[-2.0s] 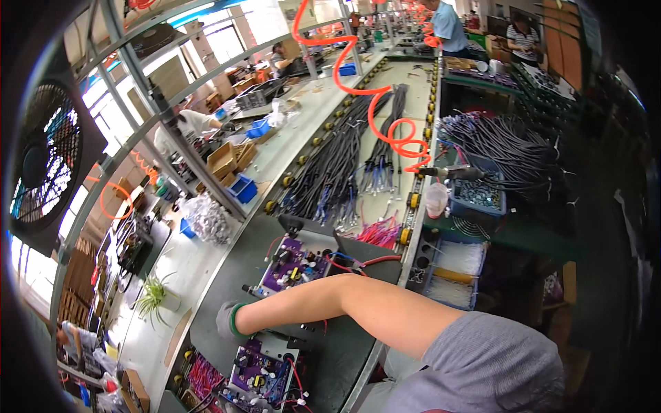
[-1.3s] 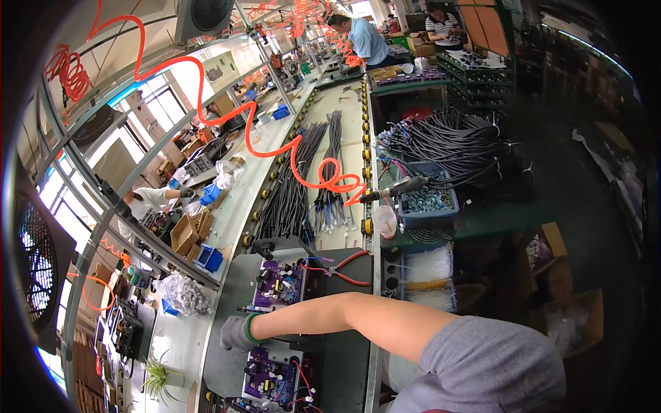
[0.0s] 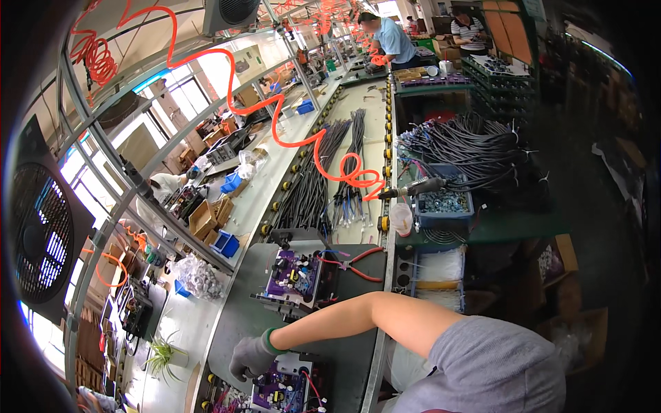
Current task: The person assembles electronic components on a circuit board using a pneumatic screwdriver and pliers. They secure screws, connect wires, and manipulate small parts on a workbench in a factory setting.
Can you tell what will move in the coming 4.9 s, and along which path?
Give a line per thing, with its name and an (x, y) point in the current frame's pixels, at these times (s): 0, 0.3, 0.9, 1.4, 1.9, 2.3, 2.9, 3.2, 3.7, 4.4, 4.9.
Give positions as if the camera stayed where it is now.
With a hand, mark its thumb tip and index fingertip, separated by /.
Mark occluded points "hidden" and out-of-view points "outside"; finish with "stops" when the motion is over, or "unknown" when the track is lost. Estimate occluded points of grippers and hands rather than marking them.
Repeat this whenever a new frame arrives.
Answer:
left hand: outside (236, 367)/(237, 369) (236, 375)/(243, 378) (242, 372)/(249, 372) (248, 363)/(256, 366) (257, 389)/(251, 388) (250, 388)/(249, 388) (251, 389)/(250, 388) (254, 389)/(243, 384) (279, 364)/(279, 369) (266, 395)/(262, 394)
right hand: (251, 374)/(243, 378) (248, 368)/(217, 355) (247, 372)/(238, 368) (248, 367)/(246, 365) (253, 361)/(251, 360) (264, 349)/(266, 351) (266, 360)/(263, 359) (275, 362)/(270, 361) (293, 376)/(291, 375) (278, 364)/(276, 361) (288, 366)/(288, 367)

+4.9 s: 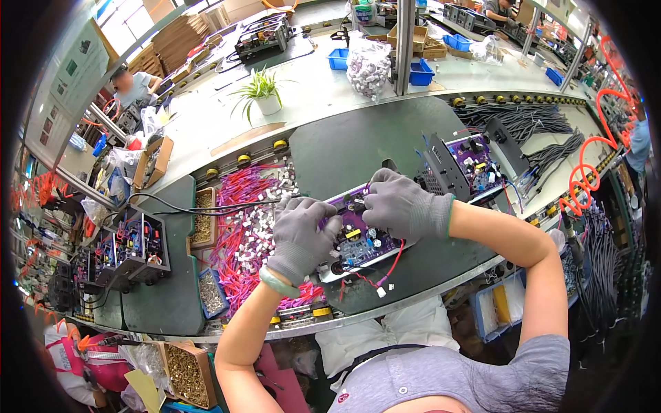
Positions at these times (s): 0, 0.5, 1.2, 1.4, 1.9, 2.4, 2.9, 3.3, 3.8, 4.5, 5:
left hand: (335, 220)/(331, 214) (338, 218)/(335, 215) (336, 217)/(332, 215) (334, 213)/(331, 214) (334, 214)/(330, 214) (372, 223)/(366, 212) (402, 226)/(396, 211) (383, 206)/(374, 203) (395, 201)/(390, 233) (333, 211)/(333, 208) (360, 284)/(361, 261)
right hand: (385, 219)/(384, 220) (387, 225)/(383, 223) (378, 199)/(369, 195) (388, 199)/(374, 194) (410, 266)/(402, 265) (403, 271)/(393, 238) (394, 214)/(390, 209) (388, 219)/(392, 215) (396, 213)/(400, 209) (388, 212)/(390, 213) (365, 224)/(354, 216)

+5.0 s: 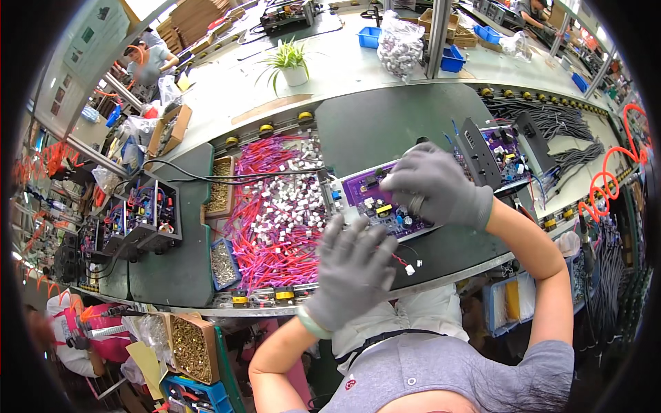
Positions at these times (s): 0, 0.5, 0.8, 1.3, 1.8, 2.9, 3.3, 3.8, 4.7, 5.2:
thin wire lead with white plug: (403, 262) (378, 241) (361, 228) (337, 208) (348, 199) (334, 201) (348, 201) (348, 207) (331, 199) hidden
left hand: (383, 263)/(387, 238) (388, 257)/(389, 245) (387, 255)/(382, 252) (341, 182)/(351, 186) (353, 175)/(344, 180) (334, 174)/(347, 178) (359, 190)/(358, 175) (345, 201)/(340, 192) (327, 227)/(325, 190) (328, 226)/(331, 196)
right hand: (394, 201)/(383, 192) (381, 223)/(360, 215) (379, 224)/(355, 217) (357, 237)/(355, 222) (376, 263)/(370, 252) (362, 245)/(360, 240) (343, 234)/(350, 222) (343, 211)/(345, 207) (345, 208)/(342, 204) (348, 207)/(348, 202)

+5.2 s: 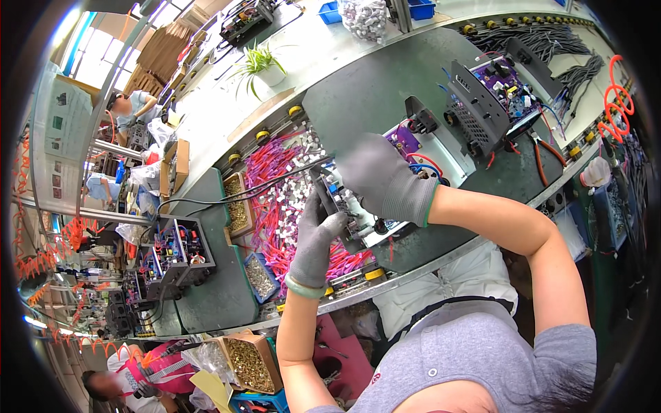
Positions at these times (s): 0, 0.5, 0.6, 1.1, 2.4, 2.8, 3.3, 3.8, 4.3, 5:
metal chassis with purple circuit board: (395, 178) (393, 175) (391, 177) (401, 200) (391, 179) (393, 181) (394, 181) (395, 180) (400, 174) (422, 174)
left hand: (341, 217)/(338, 183) (341, 212)/(339, 187) (340, 207)/(336, 187) (353, 196)/(349, 191) (348, 221)/(321, 177) (353, 220)/(320, 177) (356, 216)/(318, 176) (290, 213)/(286, 206) (295, 205)/(291, 204) (365, 188)/(357, 176)
right hand: (359, 190)/(358, 185) (355, 193)/(356, 188) (359, 187)/(360, 183) (367, 199)/(364, 188) (359, 185)/(356, 189) (356, 191)/(358, 195) (358, 193)/(361, 195) (402, 162)/(387, 149) (410, 162)/(396, 157) (420, 121)/(399, 95)

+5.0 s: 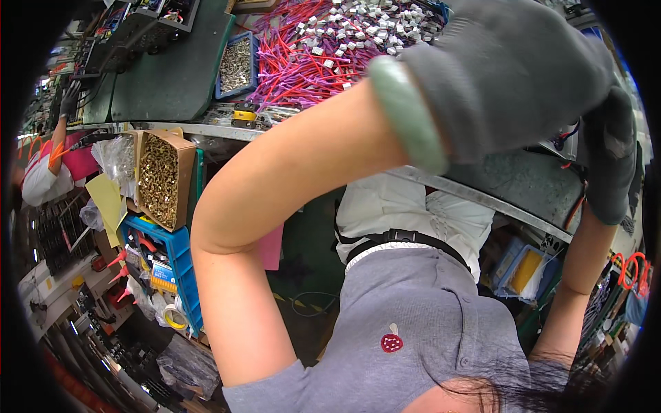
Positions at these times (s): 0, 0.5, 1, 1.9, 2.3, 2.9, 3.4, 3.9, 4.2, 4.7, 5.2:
metal chassis with purple circuit board: (537, 114) (553, 108) (554, 95) (568, 102) (572, 105) (584, 110) (578, 105) (575, 109) (552, 97) (546, 91) (538, 88)
left hand: (566, 73)/(571, 57) (565, 74)/(572, 70) (503, 54)/(496, 46) (499, 65)/(493, 52) (498, 52)/(492, 46) (498, 61)/(484, 48) (515, 37)/(494, 34) (497, 10)/(525, 9) (474, 22)/outside (477, 40)/(460, 19) outside
right hand: (615, 102)/(596, 62) (596, 107)/(595, 93) (572, 105)/(576, 98) (576, 104)/(581, 100) (577, 104)/(580, 99) (576, 107)/(581, 101) (576, 104)/(580, 101) (500, 37)/(495, 28) (494, 36)/(493, 31) (482, 50)/(481, 49) (567, 88)/(573, 57)

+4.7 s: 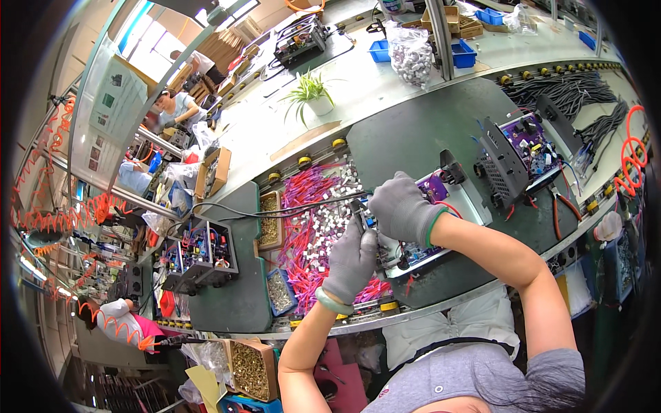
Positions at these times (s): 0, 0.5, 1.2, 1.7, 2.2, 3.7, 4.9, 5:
red wire pair with purple terminals: hidden hidden hidden hidden (285, 241) (437, 173) (419, 195) (425, 197)
left hand: (372, 231)/(365, 217) (311, 227)/(312, 221) (312, 224)/(303, 217) (290, 257)/(286, 254) (280, 248)/(285, 250) (416, 195)/(416, 195) (426, 211)/(426, 205) (428, 213)/(430, 206)
right hand: (390, 220)/(391, 217) (435, 198)/(418, 178) (457, 186)/(443, 175) (452, 181)/(444, 172) (456, 180)/(449, 173) (428, 196)/(425, 190) (445, 209)/(445, 203) (444, 208)/(445, 202)

